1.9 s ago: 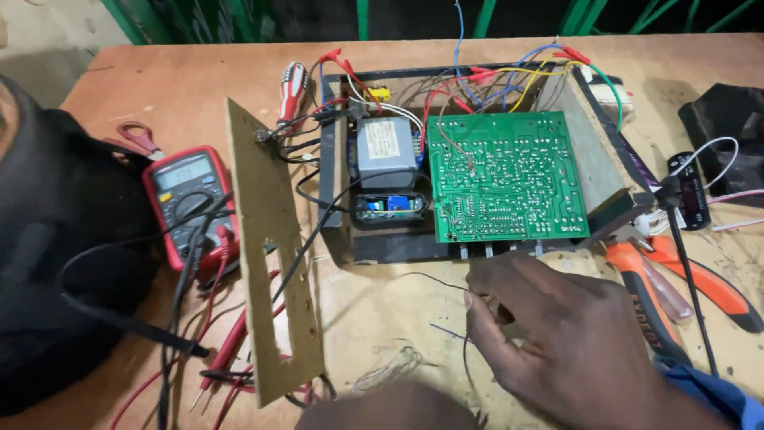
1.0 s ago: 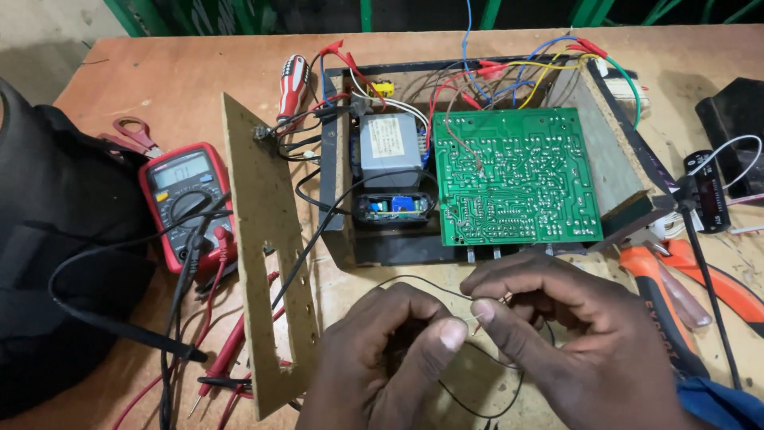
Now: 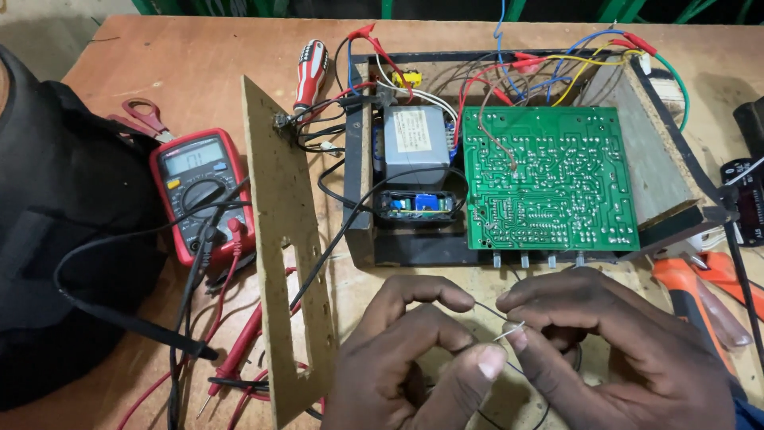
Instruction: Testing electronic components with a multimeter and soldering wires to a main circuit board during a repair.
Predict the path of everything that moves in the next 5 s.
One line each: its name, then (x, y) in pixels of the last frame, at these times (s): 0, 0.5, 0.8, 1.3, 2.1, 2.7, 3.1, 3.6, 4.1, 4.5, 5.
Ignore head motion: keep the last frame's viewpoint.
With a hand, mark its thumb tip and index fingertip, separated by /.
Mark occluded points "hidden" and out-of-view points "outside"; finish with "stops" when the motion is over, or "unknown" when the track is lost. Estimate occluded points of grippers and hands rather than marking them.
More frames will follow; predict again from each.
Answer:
bunch of thin black, blue and red wires: (507, 352) (508, 356) (518, 360) (553, 372) (742, 421) outside (706, 407) (707, 407) (694, 405) (687, 402) (680, 398)
black display module with ribbon cable: (744, 203) (744, 203) (744, 203) (744, 203) (744, 203) (745, 207) outside outside outside outside (744, 238)
left hand: (497, 348)/(471, 366) (490, 340)/(477, 356) (500, 357)/(492, 368) (541, 369)/(532, 382) (762, 374)/(701, 365) outside/(721, 369) (738, 358)/(675, 347) (733, 354)/(668, 328) (713, 344)/(655, 331) (689, 303)/(643, 323) (677, 292)/(642, 299)
right hand: (514, 330)/(515, 323) (517, 326)/(519, 322) (519, 332)/(520, 319) (542, 310)/(548, 311) outside outside outside outside outside outside (677, 148)/(684, 167)

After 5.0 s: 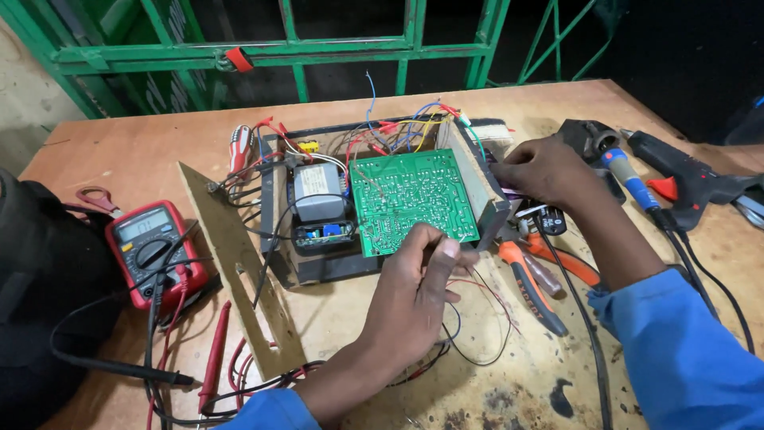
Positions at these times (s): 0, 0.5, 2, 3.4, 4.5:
bunch of thin black, blue and red wires: (475, 313) (467, 311) (453, 326) (422, 322) (423, 317)
black display module with ribbon cable: (548, 220) (584, 203) hidden hidden hidden
small purple and white cardboard box: (506, 182) (527, 114) (433, 235) (359, 164) (159, 223)
left hand: (451, 246)/(455, 261) (441, 241)/(440, 240) (450, 263)/(437, 219) (352, 238)/(343, 182) (344, 229)/(353, 239)
right hand: (490, 168)/(503, 180) (536, 142)/(539, 139) (437, 236)/(417, 166) (327, 224)/(360, 104) (405, 209)/(412, 212)

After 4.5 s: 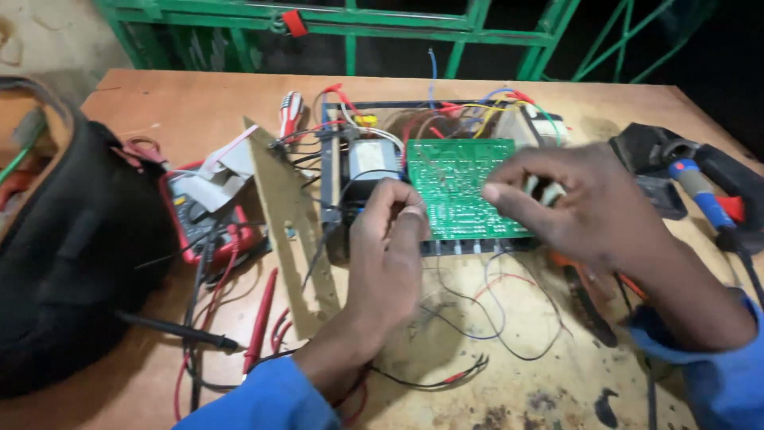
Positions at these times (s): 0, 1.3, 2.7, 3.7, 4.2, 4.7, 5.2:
bunch of thin black, blue and red wires: (489, 308) (469, 315) (496, 292) (518, 297) stops
left hand: (413, 209)/(421, 219) (462, 225)/(466, 238) (460, 217)/(460, 228) (507, 264)/(504, 280) (515, 269)/(513, 277) (514, 271)/(510, 285) (514, 266)/(501, 280)
right hand: (484, 195)/(485, 199) (491, 303)/(458, 281) (530, 268)/(529, 264) (515, 258)/(517, 263) (511, 261)/(514, 263) (511, 260)/(515, 264) (512, 266)/(514, 261)

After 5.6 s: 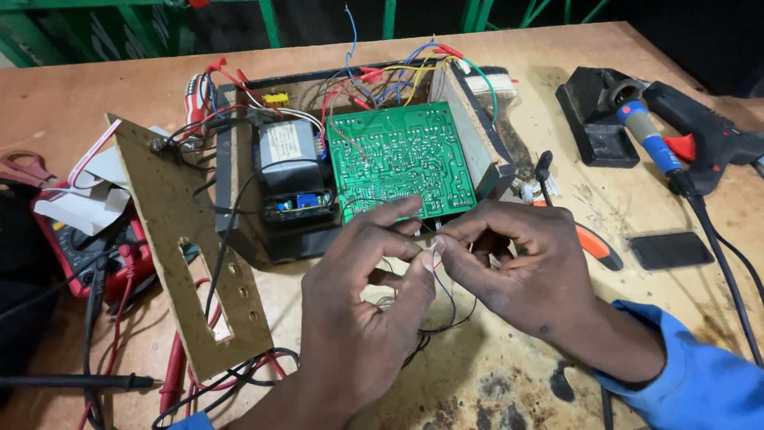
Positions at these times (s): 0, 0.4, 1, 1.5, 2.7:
bunch of thin black, blue and red wires: (444, 289) (449, 287) (479, 267) (477, 270) (470, 268)
blue-handled soldering iron: (649, 137) (649, 137) (649, 137) (695, 113) (698, 145)
left hand: (431, 260)/(423, 264) (435, 265)/(436, 265) (473, 276)/(469, 282) (478, 282)/(471, 288) (459, 278)/(451, 287)
right hand: (439, 242)/(442, 242) (447, 240)/(449, 238) (691, 144)/(653, 163) (684, 109)/(669, 105) (663, 120)/(714, 136)

